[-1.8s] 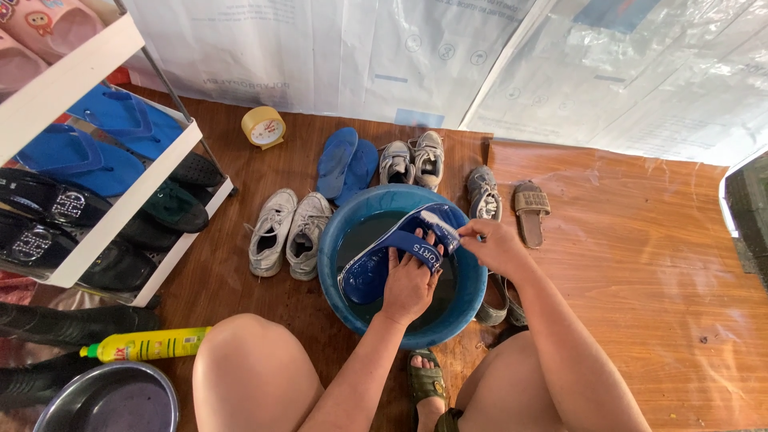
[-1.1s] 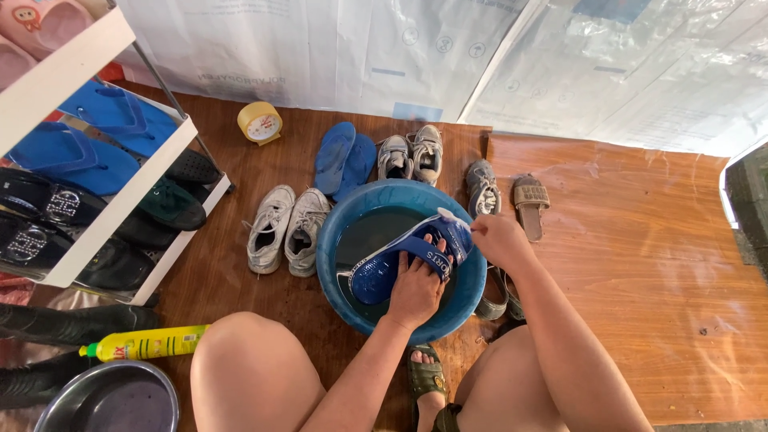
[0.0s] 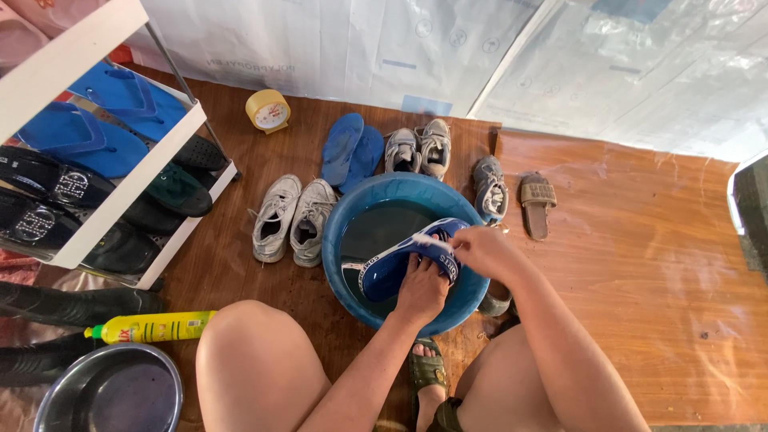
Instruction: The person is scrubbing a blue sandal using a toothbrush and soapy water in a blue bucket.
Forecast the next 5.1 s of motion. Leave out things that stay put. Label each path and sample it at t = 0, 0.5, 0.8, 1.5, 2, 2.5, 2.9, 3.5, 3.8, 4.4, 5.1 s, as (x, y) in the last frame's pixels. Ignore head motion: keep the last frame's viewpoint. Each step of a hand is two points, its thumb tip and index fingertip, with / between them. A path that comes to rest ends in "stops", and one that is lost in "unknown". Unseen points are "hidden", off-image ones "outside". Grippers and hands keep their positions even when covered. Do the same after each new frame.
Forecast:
white and purple toothbrush: (443, 245) (438, 245) (443, 243) (442, 238) (440, 235) (440, 233) (437, 236) (433, 229) (432, 248) (431, 246) (441, 232)
left hand: (454, 281)/(452, 267) (443, 266)/(446, 240) (443, 262)/(446, 238) (438, 254)/(438, 241) (441, 250)/(438, 230) (437, 254)/(429, 230) (424, 265)/(412, 217) (363, 227)/(419, 214) (345, 225)/(405, 210) (337, 228)/(404, 207) (337, 227)/(403, 209)
right hand: (461, 252)/(452, 254) (458, 249)/(448, 248) (461, 247)/(457, 245) (459, 247)/(456, 242) (456, 243)/(453, 239) (457, 240)/(452, 237) (456, 244)/(452, 241) (450, 239)/(446, 235) (452, 254)/(450, 250) (451, 254)/(448, 247) (459, 242)/(455, 233)

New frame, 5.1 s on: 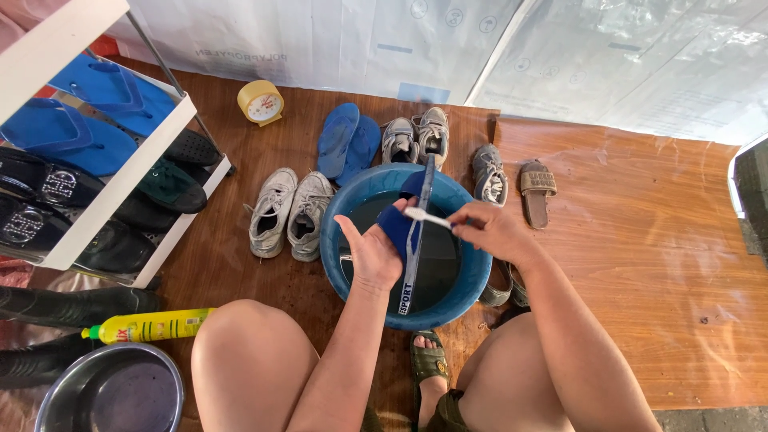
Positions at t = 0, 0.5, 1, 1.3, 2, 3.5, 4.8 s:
white and purple toothbrush: (438, 221) (433, 249) (467, 191) (455, 206) (459, 202) (455, 208) (455, 214)
left hand: (331, 217)/(399, 198) (330, 215)/(396, 197) (350, 211)/(411, 204) (353, 210)/(406, 203) (399, 212)/(420, 205) (450, 255)/(455, 241) (449, 260)/(447, 253)
right hand: (456, 231)/(452, 222) (450, 252)/(447, 246) (480, 210)/(477, 197) (472, 220)/(469, 211) (475, 219)/(472, 212) (475, 221)/(472, 216) (473, 223)/(469, 221)

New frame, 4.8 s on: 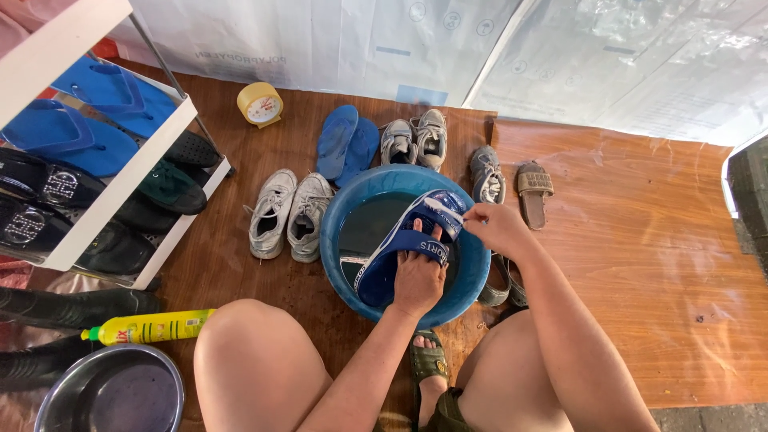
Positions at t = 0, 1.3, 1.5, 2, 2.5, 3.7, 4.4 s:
blue SPORTS slide sandal: (408, 246) (408, 241) (409, 240) (409, 238) (415, 239) (403, 244) (423, 238)
white and purple toothbrush: (454, 216) (453, 214) (453, 213) (453, 215) (454, 209) (436, 274) (390, 230)
left hand: (447, 261)/(445, 255) (441, 248)/(446, 234) (440, 246)/(445, 234) (434, 243)/(440, 230) (425, 237)/(431, 223) (366, 207)/(394, 204) (421, 208)/(413, 221)
right hand: (471, 225)/(467, 223) (471, 227)/(468, 230) (472, 225)/(470, 224) (471, 227)/(469, 227) (474, 222)/(470, 220) (456, 274)/(449, 273) (425, 264)/(450, 209)

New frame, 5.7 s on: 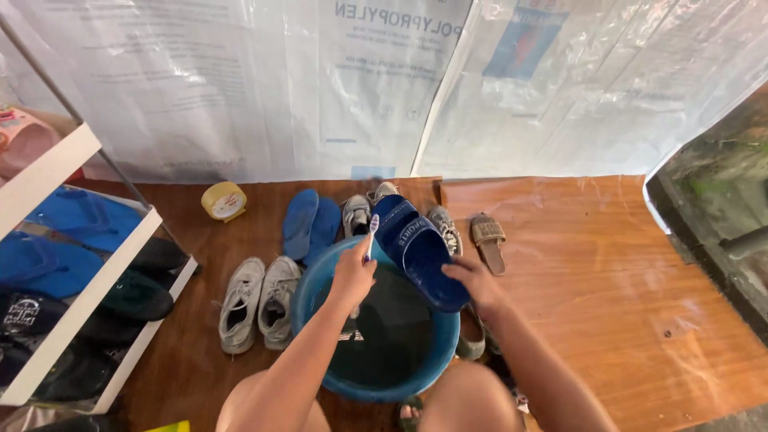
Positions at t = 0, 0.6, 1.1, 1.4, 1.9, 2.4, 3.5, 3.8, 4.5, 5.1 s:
blue SPORTS slide sandal: (419, 251) (392, 276) (397, 281) (404, 284) (406, 297) (406, 303) (423, 287) (421, 286) (404, 291) (413, 289)
white and purple toothbrush: (370, 244) (374, 267) (367, 267) (374, 270) (364, 261) (365, 258) (375, 265) (374, 276) (382, 286) (376, 283)
left hand: (373, 262)/(365, 240) (365, 278)/(366, 268) (353, 280)/(350, 275) (358, 282)/(356, 277) (345, 269)/(345, 264) (346, 266)/(342, 267) (353, 275)/(354, 269) (357, 289)/(358, 284) (371, 299)/(371, 293) (356, 301)/(357, 295)
right hand: (436, 270)/(440, 260) (417, 297)/(408, 290) (422, 306)/(417, 299) (430, 310)/(420, 301) (437, 322)/(426, 312) (438, 324)/(424, 311) (448, 315)/(441, 308) (447, 316)/(438, 298) (433, 314)/(420, 300) (440, 314)/(431, 299)

